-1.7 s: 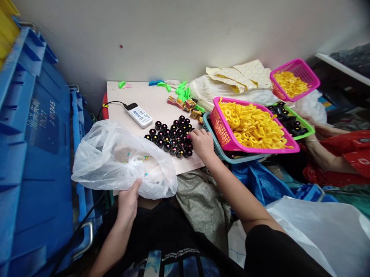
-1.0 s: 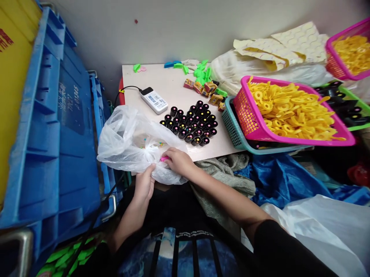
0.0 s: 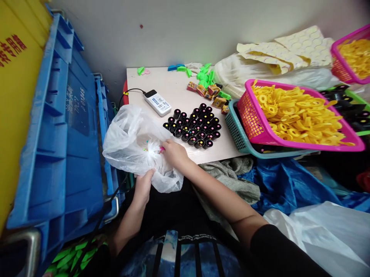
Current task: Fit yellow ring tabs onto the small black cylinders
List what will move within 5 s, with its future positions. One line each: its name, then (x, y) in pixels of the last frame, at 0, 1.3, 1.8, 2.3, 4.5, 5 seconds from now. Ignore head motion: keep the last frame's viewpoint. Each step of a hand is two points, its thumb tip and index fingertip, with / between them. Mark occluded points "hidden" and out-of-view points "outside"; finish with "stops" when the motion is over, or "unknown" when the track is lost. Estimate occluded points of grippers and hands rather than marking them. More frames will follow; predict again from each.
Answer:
small pink plastic tool: (162, 149) (176, 162) (181, 167) (179, 165) (161, 151) (157, 151)
left hand: (154, 168)/(149, 158) (175, 185)/(174, 179) (178, 176)/(176, 170) (176, 171)/(171, 167) (181, 182)/(174, 169) unknown
right hand: (162, 149)/(161, 149) (179, 163)/(176, 160) (180, 168)/(181, 166) (179, 166)/(175, 164) (161, 153)/(160, 153) (155, 150)/(156, 150)

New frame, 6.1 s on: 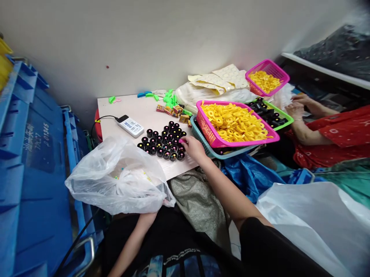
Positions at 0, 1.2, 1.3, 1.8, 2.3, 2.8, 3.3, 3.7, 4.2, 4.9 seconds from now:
translucent white plastic bag: (119, 177) (134, 182) (133, 183) (128, 177) (125, 186) (124, 178) (130, 173) stops
small pink plastic tool: (182, 142) (139, 183) (141, 181) (142, 173) (149, 195) (151, 185) (150, 184) (145, 176) (145, 165) (136, 180)
left hand: (164, 201)/(161, 197) (109, 201)/(110, 194) (104, 200)/(113, 189) (110, 190)/(110, 184) (104, 196)/(105, 192) (135, 205)/(139, 196) (153, 196)/(153, 191) (154, 197)/(154, 191) (152, 197)/(152, 194) (152, 199)/(151, 196)
right hand: (182, 142)/(180, 141) (138, 182)/(138, 183) (140, 182)/(139, 182) (140, 174)/(133, 167) (148, 196)/(149, 196) (150, 188)/(150, 187) (149, 186)/(150, 184) (144, 177)/(145, 176) (144, 167)/(143, 165) (135, 179)/(135, 180)

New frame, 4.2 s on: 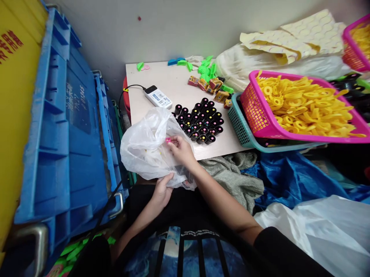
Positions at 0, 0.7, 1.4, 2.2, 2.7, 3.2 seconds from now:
translucent white plastic bag: (155, 148) (155, 146) (151, 150) (148, 151) (148, 151) (151, 152)
small pink plastic tool: (169, 141) (159, 153) (193, 139) (211, 118) (214, 114) (213, 103)
right hand: (169, 143)/(167, 140) (159, 153)/(158, 153) (194, 141)/(192, 138) (212, 118)/(208, 118) (214, 115)/(211, 112) (212, 104)/(208, 102)

